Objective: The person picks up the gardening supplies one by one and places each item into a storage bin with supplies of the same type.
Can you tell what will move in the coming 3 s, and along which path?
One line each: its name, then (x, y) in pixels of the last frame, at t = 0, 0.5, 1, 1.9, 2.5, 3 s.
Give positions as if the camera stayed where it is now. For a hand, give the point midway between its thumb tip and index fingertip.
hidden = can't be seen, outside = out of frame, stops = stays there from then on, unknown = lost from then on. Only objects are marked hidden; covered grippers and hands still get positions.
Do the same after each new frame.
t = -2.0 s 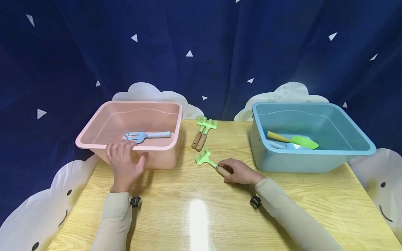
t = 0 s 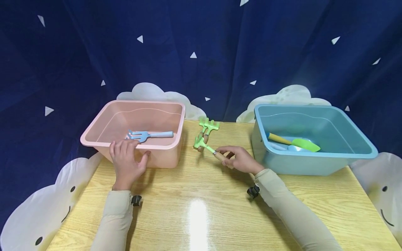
green toy rake with wooden handle: (212, 151) (210, 143) (208, 139) (204, 132) (200, 121) (191, 113)
right hand: (221, 156) (219, 149) (217, 145) (213, 138) (209, 126) (201, 118)

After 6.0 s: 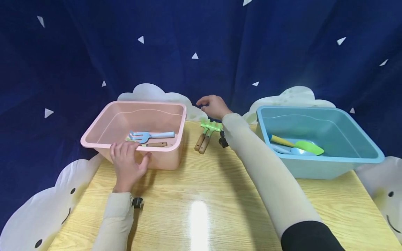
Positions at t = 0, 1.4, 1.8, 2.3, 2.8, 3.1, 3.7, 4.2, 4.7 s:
green toy rake with wooden handle: (208, 137) (208, 136) (208, 136) (211, 136) (217, 139) (220, 141) (218, 155) stops
right hand: (201, 107) (211, 143) (208, 144) (212, 144) (221, 146) (224, 148) (227, 159) (225, 159) (224, 157)

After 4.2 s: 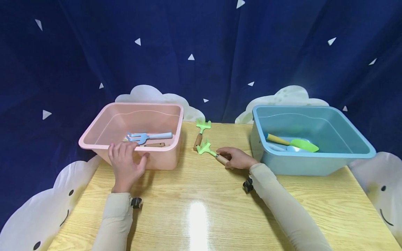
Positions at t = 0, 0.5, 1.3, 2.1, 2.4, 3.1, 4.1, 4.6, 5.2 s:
green toy rake with wooden handle: (215, 155) (214, 155) (215, 154) (214, 155) (214, 155) (213, 159) (211, 152) (206, 143) (200, 127)
right hand: (223, 158) (221, 156) (220, 156) (220, 158) (220, 159) (221, 161) (218, 155) (213, 146) (208, 132)

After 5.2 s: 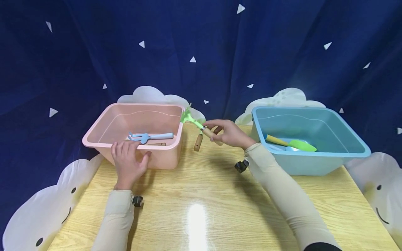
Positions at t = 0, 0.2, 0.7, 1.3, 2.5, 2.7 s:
green toy rake with wooden handle: (201, 127) (199, 123) (194, 121) (188, 121) (166, 119) (160, 115)
right hand: (209, 132) (207, 129) (203, 126) (195, 125) (175, 122) (169, 119)

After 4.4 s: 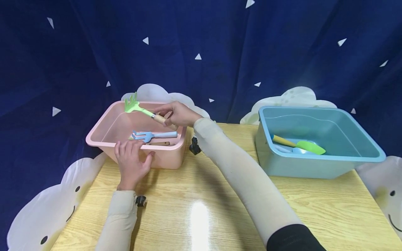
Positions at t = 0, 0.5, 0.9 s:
green toy rake with wooden handle: (153, 115) (151, 116) (157, 139)
right hand: (161, 119) (160, 119) (170, 106)

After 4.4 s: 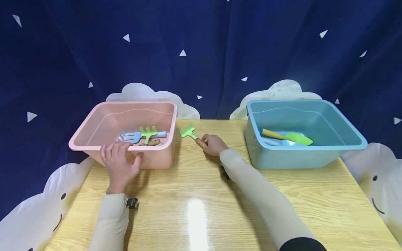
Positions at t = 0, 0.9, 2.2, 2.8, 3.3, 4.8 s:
green toy rake with darker wooden handle: (196, 139) (204, 151) (204, 154) (204, 157) (204, 156) (205, 135)
right hand: (204, 145) (208, 153) (211, 157) (211, 159) (211, 159) (212, 140)

